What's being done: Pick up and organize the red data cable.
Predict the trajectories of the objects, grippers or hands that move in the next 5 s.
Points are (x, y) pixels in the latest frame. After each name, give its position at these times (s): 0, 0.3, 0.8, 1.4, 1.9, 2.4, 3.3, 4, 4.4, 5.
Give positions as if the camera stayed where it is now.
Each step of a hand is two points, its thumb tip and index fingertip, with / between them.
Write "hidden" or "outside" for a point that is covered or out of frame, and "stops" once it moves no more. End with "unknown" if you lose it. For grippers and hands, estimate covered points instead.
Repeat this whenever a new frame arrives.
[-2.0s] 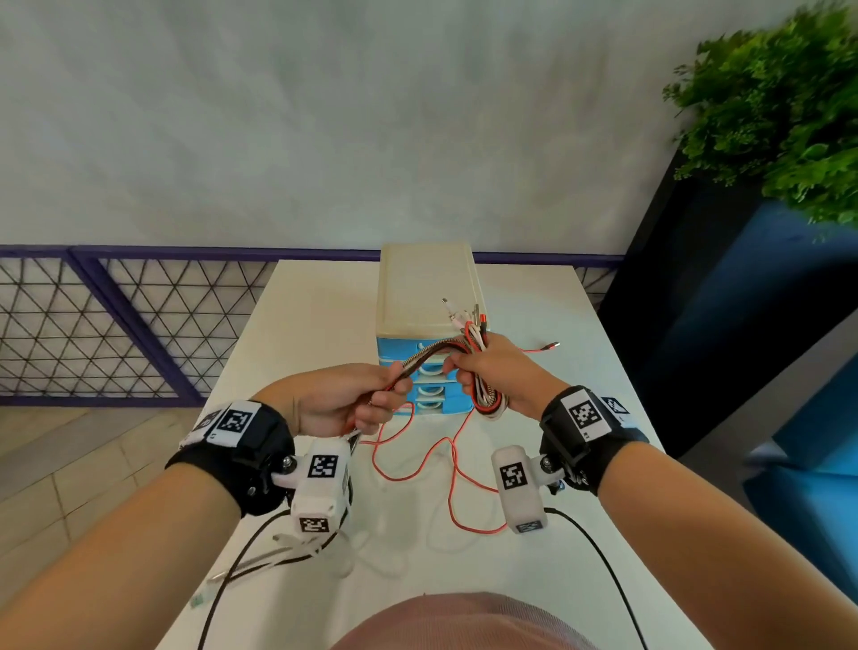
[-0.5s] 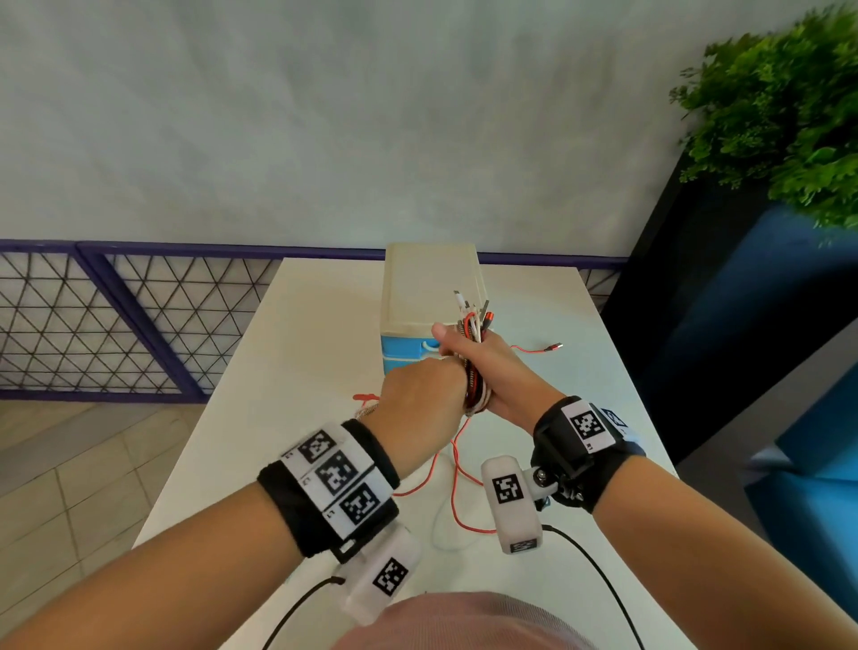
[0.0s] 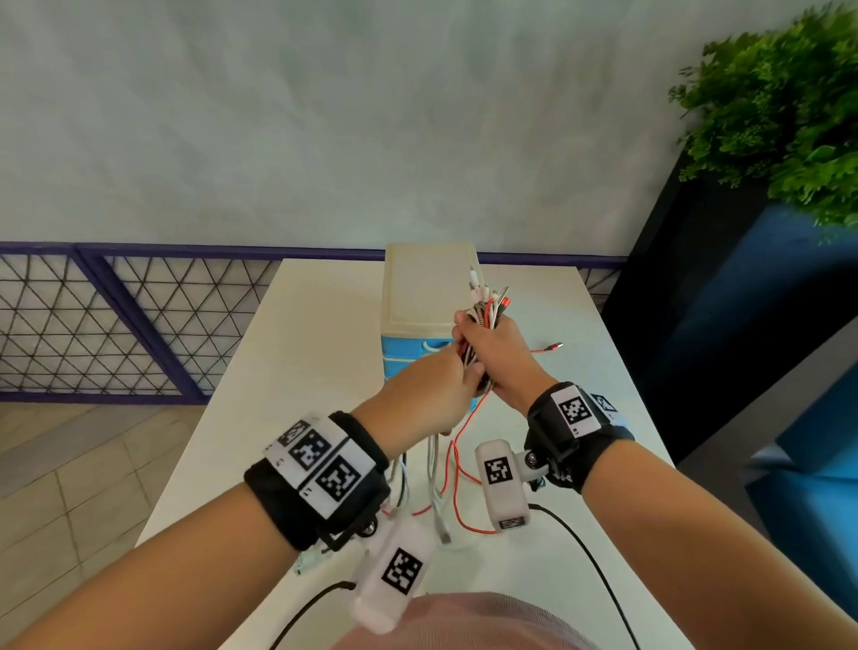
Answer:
bundle of red, white and black data cables: (480, 342) (481, 342) (490, 330) (507, 339) (478, 360) (466, 400) (485, 378) (491, 364) (468, 365) (471, 356)
left hand: (482, 361)/(474, 365) (464, 363)/(475, 376) (466, 353)/(447, 305) (443, 391)/(439, 428) (443, 376)/(433, 371) (452, 398)/(432, 339) (424, 367)/(414, 386) (410, 360)/(403, 385) (439, 354)/(433, 356) (461, 378)/(457, 378)
right hand: (459, 314)/(457, 334) (470, 289)/(460, 300) (487, 265)/(492, 286) (503, 273)/(511, 295) (436, 330)/(439, 347) (412, 385)/(414, 401) (444, 378)/(452, 384) (456, 350)/(459, 349) (457, 300)/(430, 343) (436, 348)/(432, 346)

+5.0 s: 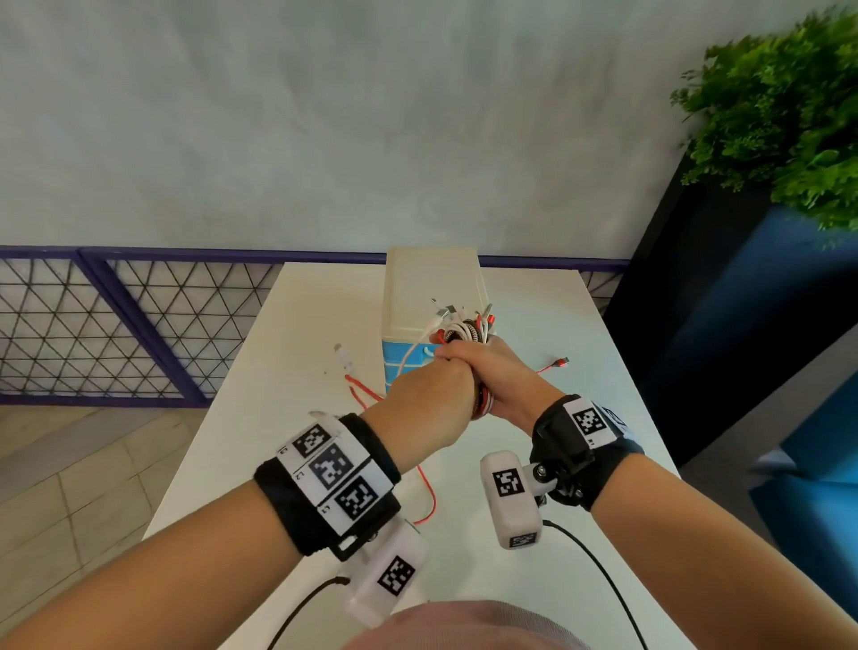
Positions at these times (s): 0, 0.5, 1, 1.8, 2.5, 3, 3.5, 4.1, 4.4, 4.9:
bundle of red, white and black data cables: (472, 362) (485, 345) (518, 334) (499, 365) (478, 391) (462, 414) (464, 407) (465, 407) (465, 387) (479, 367)
left hand: (462, 385)/(459, 384) (481, 413)/(461, 433) (446, 395)/(448, 442) (419, 361)/(438, 374) (444, 399)/(430, 373) (446, 414)/(428, 366) (447, 387)/(451, 320) (450, 386)/(460, 332) (435, 361)/(428, 328) (464, 410)/(452, 399)
right hand: (437, 354)/(433, 352) (475, 298)/(479, 309) (504, 280)/(517, 293) (464, 346)/(467, 349) (441, 363)/(433, 368) (415, 407)/(405, 403) (429, 390)/(410, 390) (427, 379)/(421, 390) (428, 363)/(429, 368) (453, 335)/(448, 344)

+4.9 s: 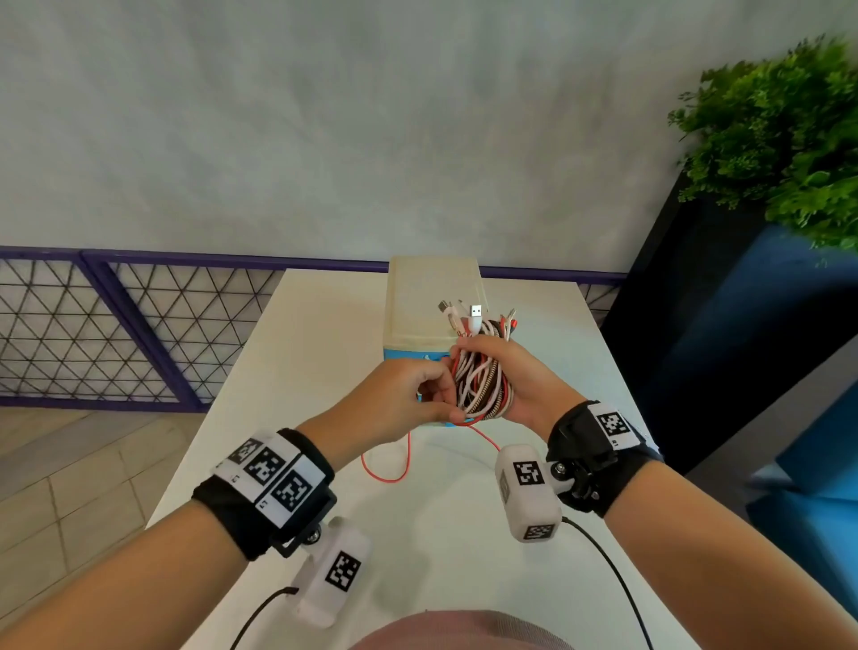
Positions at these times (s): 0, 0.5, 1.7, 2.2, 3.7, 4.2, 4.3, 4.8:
bundle of red, white and black data cables: (480, 375) (486, 374) (469, 387) (465, 390) (474, 401) (503, 376) (496, 377) (473, 384)
left hand: (465, 418)/(453, 406) (464, 387)/(445, 389) (460, 375)/(470, 378) (470, 391)/(470, 404) (451, 406)/(432, 334) (425, 377)/(436, 389) (439, 380)/(447, 388) (486, 395)/(482, 398)
right hand: (455, 343)/(450, 352) (458, 332)/(467, 340) (443, 329)/(433, 352) (432, 370)/(433, 362) (436, 394)/(431, 378) (473, 345)/(477, 346) (464, 336)/(465, 348) (436, 371)/(438, 359)

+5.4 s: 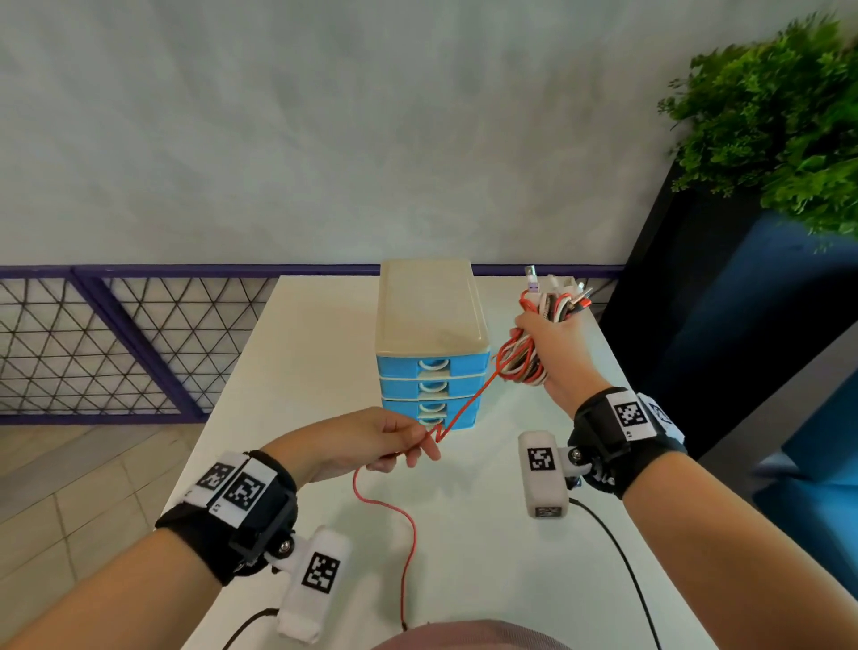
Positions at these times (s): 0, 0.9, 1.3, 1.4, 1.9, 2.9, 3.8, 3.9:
bundle of red, white and black data cables: (534, 338) (500, 337) (485, 371) (480, 375) (472, 392) (480, 374) (534, 345) (519, 359)
left hand: (428, 429)/(439, 458) (455, 393)/(469, 425) (444, 395)/(441, 390) (451, 385)/(433, 365) (454, 394)/(424, 351) (472, 378)/(476, 390) (435, 441)/(444, 453) (431, 422)/(436, 427)
right hand: (517, 321)/(523, 311) (484, 321)/(493, 307) (454, 354)/(455, 343) (447, 363)/(446, 352) (437, 392)/(433, 376) (449, 326)/(461, 326) (513, 323)/(517, 314) (494, 338)/(496, 333)

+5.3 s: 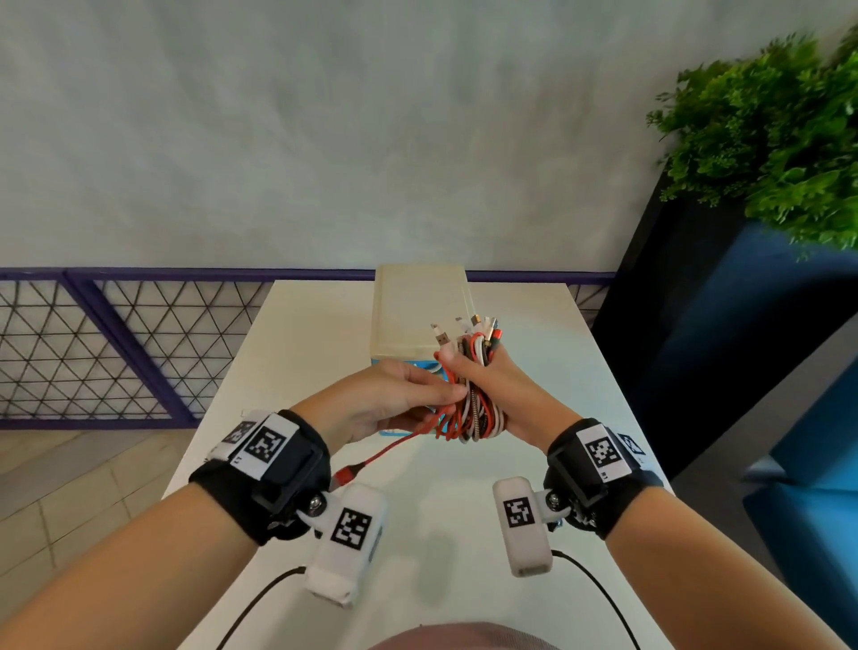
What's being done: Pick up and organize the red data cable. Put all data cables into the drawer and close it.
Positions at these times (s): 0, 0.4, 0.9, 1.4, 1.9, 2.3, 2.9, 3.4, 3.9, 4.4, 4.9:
bundle of red, white and black data cables: (469, 389) (479, 382) (491, 363) (461, 391) (459, 433) (458, 445) (436, 419) (433, 419) (427, 399) (458, 383) (442, 398)
blue plastic drawer: (424, 365) (424, 365) (424, 365) (424, 365) (424, 365) (424, 365) (424, 365) (424, 365) (424, 365) (419, 396) (417, 415)
left hand: (469, 391)/(462, 401) (463, 384)/(454, 410) (430, 388)/(437, 394) (442, 383)/(416, 339) (425, 415)/(464, 351) (435, 421)/(441, 397) (422, 425)/(435, 397) (422, 449)/(425, 409) (391, 342)/(402, 348) (398, 401)/(407, 352) (398, 426)/(407, 355)
right hand: (433, 355)/(444, 344) (451, 364)/(456, 343) (469, 337)/(466, 336) (425, 379)/(426, 358) (414, 421)/(412, 415) (410, 440)/(410, 446) (423, 463)/(438, 396) (445, 424)/(439, 406) (437, 410)/(434, 390) (463, 412)/(465, 392) (476, 402)/(475, 400)

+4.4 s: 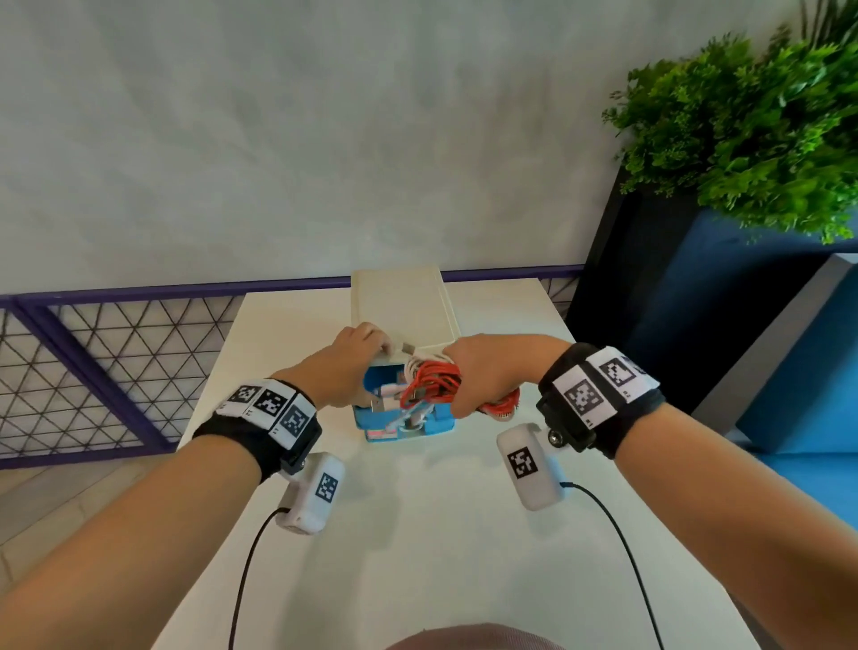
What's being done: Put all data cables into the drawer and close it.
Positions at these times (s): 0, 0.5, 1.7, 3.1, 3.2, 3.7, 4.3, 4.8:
bundle of red, white and black data cables: (442, 383) (427, 399) hidden (412, 388) (414, 387) (406, 392) stops
blue plastic drawer: (405, 399) (408, 418) (403, 421) (403, 421) (403, 421) (403, 421) (403, 421) (412, 426)
left hand: (383, 406)/(389, 356) (386, 430)/(389, 359) (368, 402)/(385, 381) (379, 391)/(385, 375) (382, 395)/(384, 367) (374, 404)/(385, 339) (370, 406)/(384, 351) (396, 445)/(399, 352)
right hand: (450, 411)/(450, 391) (461, 401)/(460, 399) (396, 408)/(410, 401) (432, 413)/(414, 390) (428, 414)/(405, 386) (422, 420)/(392, 403) (397, 422)/(378, 400) (388, 407)/(385, 419)

